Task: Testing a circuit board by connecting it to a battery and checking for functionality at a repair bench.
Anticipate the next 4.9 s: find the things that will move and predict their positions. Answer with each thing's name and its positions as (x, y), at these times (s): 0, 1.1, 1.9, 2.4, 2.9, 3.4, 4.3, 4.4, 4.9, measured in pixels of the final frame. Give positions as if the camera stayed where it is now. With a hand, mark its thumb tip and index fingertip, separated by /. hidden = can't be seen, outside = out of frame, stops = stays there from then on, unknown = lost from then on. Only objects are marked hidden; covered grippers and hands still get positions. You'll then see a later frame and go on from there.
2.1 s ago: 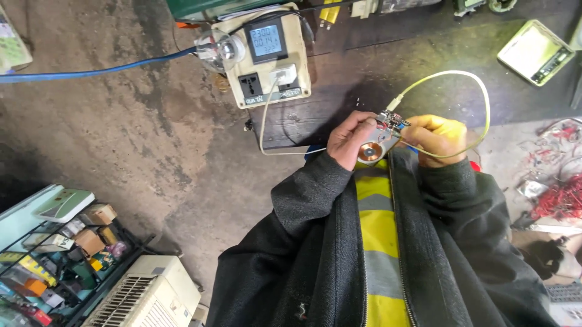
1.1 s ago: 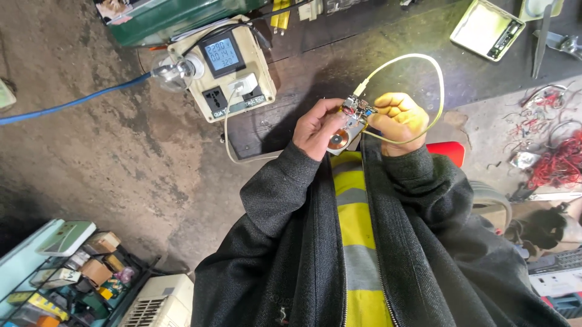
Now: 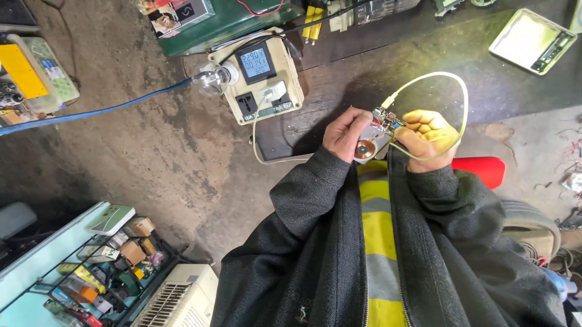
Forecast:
silver battery pack with circuit board and copper coil: (374, 137) (373, 142) (369, 146) (368, 149) stops
white USB charging cable: (446, 153) (429, 158) (431, 164) (430, 168) (433, 168) (435, 167) (440, 166) stops
left hand: (370, 115)/(374, 117) (372, 121)/(370, 118) (367, 128)/(370, 119) (367, 129)/(370, 115) (368, 132)/(371, 119) (369, 131)/(371, 119) stops
right hand: (397, 128)/(408, 116) (389, 135)/(401, 119) (386, 137)/(398, 120) (387, 141)/(398, 124) (390, 139)/(401, 121) stops

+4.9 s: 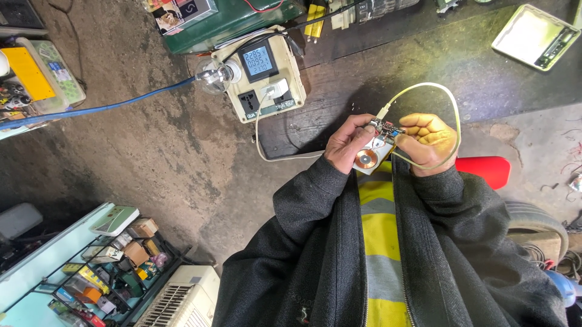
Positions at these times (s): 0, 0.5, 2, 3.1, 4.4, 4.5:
left hand: (374, 128)/(377, 117) (374, 127)/(377, 115) (370, 128)/(365, 108) (370, 128)/(365, 109) (372, 128)/(379, 117) (372, 128)/(378, 117)

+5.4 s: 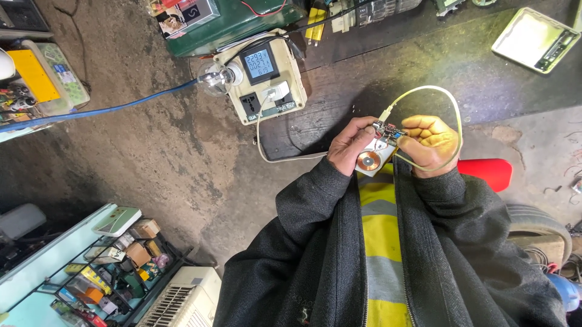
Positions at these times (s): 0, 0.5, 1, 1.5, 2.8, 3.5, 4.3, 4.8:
silver battery pack with circuit board and copper coil: (376, 150) (377, 150) (378, 150) (379, 150) (378, 87) (372, 82) stops
white USB charging cable: (445, 165) (445, 166) (445, 166) (444, 165) (406, 178) (404, 160) (409, 152) (412, 151)
left hand: (373, 129)/(378, 119) (373, 130)/(378, 120) (373, 130)/(379, 120) (370, 130)/(371, 113) (370, 95)/(378, 89) (363, 99)/(376, 85) (380, 126)/(388, 98) (384, 124)/(380, 97)
right hand: (394, 138)/(406, 122) (395, 138)/(406, 122) (395, 139)/(407, 123) (397, 139)/(408, 122) (452, 114)/(407, 115) (419, 120)/(421, 116) (427, 108)/(440, 98) (420, 107)/(432, 98)

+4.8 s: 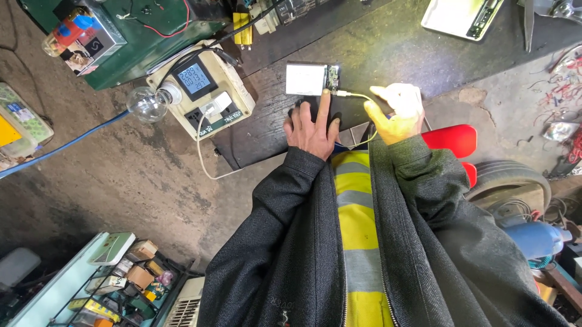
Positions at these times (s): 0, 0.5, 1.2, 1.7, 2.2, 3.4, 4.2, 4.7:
white USB charging cable: (366, 143) (365, 143) (364, 145) (365, 144) (366, 143) (366, 142) (363, 145) (346, 148)
left hand: (337, 119)/(326, 93) (352, 121)/(337, 93) (353, 120)/(340, 92) (353, 120)/(340, 92) (352, 119)/(340, 91) (355, 119)/(340, 89) (351, 117)/(339, 90) (310, 117)/(290, 99)
right hand: (365, 98)/(374, 88) (361, 99)/(367, 89) (363, 99)/(366, 91) (360, 96)/(363, 93) (364, 97)/(365, 91) (363, 96)/(365, 91) (362, 97)/(365, 92) (349, 104)/(354, 85)

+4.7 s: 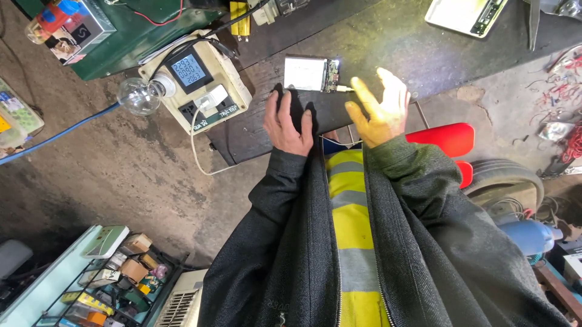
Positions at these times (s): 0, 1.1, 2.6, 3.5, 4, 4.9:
right hand: (349, 100)/(354, 79) (335, 80)/(332, 77) (335, 77)/(338, 79) (336, 79)/(337, 80) (338, 79)/(338, 78) (341, 79)/(340, 77)

